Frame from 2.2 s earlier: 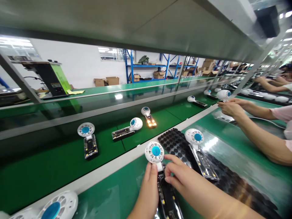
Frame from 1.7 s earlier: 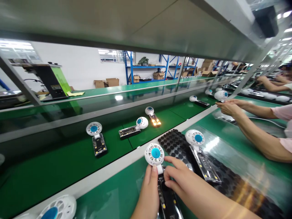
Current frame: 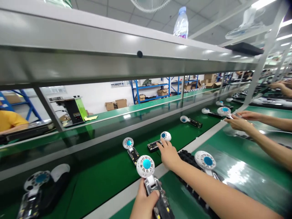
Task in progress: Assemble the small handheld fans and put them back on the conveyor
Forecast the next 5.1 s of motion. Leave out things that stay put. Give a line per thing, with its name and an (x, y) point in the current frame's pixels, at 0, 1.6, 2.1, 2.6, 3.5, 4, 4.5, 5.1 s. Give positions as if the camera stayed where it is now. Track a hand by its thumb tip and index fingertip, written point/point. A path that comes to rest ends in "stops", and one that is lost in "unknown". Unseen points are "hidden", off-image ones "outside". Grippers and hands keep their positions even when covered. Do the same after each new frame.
white handheld fan with blue center: (159, 142) outside outside outside outside (168, 165) (158, 137) (191, 130)
white handheld fan with blue center: (131, 150) (131, 150) (131, 150) (131, 150) (131, 150) (131, 150) (175, 131) (164, 207)
left hand: (158, 188)/(150, 177) (171, 193)/(187, 215) (178, 198)/(184, 201) (179, 199)/(184, 200) (180, 205)/(178, 196) unknown

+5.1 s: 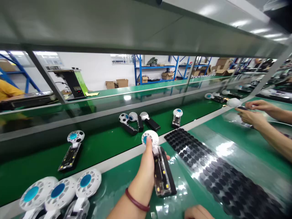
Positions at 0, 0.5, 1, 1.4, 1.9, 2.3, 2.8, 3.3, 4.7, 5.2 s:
white handheld fan with blue center: (158, 163) (165, 184) (171, 184) (172, 178) (170, 176) (171, 174) (173, 163) (155, 140) (179, 108) (179, 108)
soccer-ball patterned handheld fan: (128, 124) (128, 124) (128, 124) (128, 124) (128, 124) (128, 124) (128, 124) (128, 124) (184, 149) (171, 164)
left hand: (149, 137)/(164, 151) (161, 158)/(177, 169) (167, 162)/(162, 158) (167, 162)/(161, 155) (168, 162)/(162, 156) (167, 162)/(163, 157) (173, 169)/(160, 157) (156, 140)/(144, 136) (182, 154)/(173, 146) (167, 154)/(165, 154)

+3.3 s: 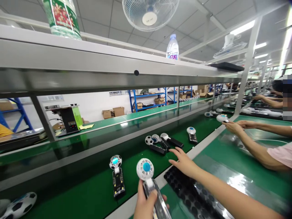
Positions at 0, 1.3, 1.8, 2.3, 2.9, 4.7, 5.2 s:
white handheld fan with blue center: (152, 190) (170, 146) stops
soccer-ball patterned handheld fan: (155, 145) (184, 199) outside outside outside (136, 164) (136, 164)
soccer-ball patterned handheld fan: (117, 175) (117, 175) (117, 175) (117, 175) (117, 175) (149, 163) outside
left hand: (155, 184)/(142, 177) (190, 205)/(178, 191) (171, 208)/(169, 207) (164, 206)/outside (169, 212)/(173, 204) (147, 152)/(144, 152) (168, 212)/outside

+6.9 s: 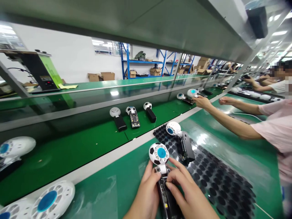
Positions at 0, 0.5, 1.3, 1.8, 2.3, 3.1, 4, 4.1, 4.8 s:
soccer-ball patterned handheld fan: (165, 178) (159, 167) (146, 109) stops
soccer-ball patterned handheld fan: (133, 117) (133, 117) (143, 118) (162, 186) (163, 186) (161, 183) (162, 167) (154, 162) (134, 123)
white handheld fan with blue center: (118, 119) (118, 119) (118, 119) (118, 119) (118, 119) (118, 119) (118, 119) (118, 119) (162, 102)
left hand: (161, 169)/(156, 155) (166, 174)/(145, 153) (139, 113)/(139, 116) (150, 154)/(157, 158) (151, 157)/(158, 160) (150, 158)/(154, 156) (158, 158)/(145, 149) (150, 151)/(139, 148) (137, 121)/(130, 114)
right hand: (170, 182)/(168, 184) (180, 156)/(173, 152) (148, 135)/(143, 135) unknown

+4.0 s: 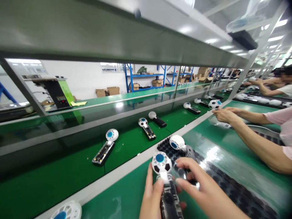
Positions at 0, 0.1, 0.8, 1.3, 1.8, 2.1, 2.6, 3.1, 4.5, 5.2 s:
soccer-ball patterned handheld fan: (166, 185) (159, 179) (138, 138) (151, 128) stops
white handheld fan with blue center: (157, 119) (157, 119) (165, 116) (151, 155) (120, 184) (139, 188) (156, 191) (158, 193) (160, 185) (121, 139)
white handheld fan with blue center: (106, 147) (106, 147) (106, 147) (106, 147) (130, 135) (158, 150) (169, 163) stops
left hand: (163, 175)/(150, 165) (154, 168)/(144, 163) (141, 134)/(134, 128) (144, 139)/(156, 142) (113, 163)/(125, 164) (136, 166)/(147, 169) (149, 172)/(156, 177) (151, 174)/(160, 176) (169, 186)/(155, 173) (156, 141)/(145, 135)
right hand: (178, 173)/(174, 164) (172, 144)/(170, 139) (164, 117)/(163, 118) (173, 157)/(162, 153) (122, 147)/(123, 141) (159, 165)/(158, 166) unknown

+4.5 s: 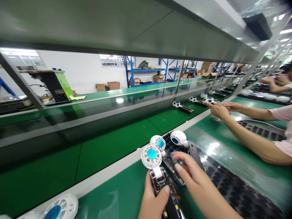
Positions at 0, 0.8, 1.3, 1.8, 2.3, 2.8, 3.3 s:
white handheld fan with blue center: (160, 181) (120, 133) stops
white handheld fan with blue center: (168, 160) (170, 160) (160, 193) (164, 195) (166, 193) (166, 192) (166, 191)
left hand: (168, 181)/(154, 168) (156, 136)/(145, 129) (146, 159)/(164, 171) (153, 163)/(166, 174) (158, 165)/(162, 163) (158, 165)/(161, 162) (156, 165)/(160, 161)
right hand: (177, 165)/(171, 158) (178, 185)/(173, 162) unknown

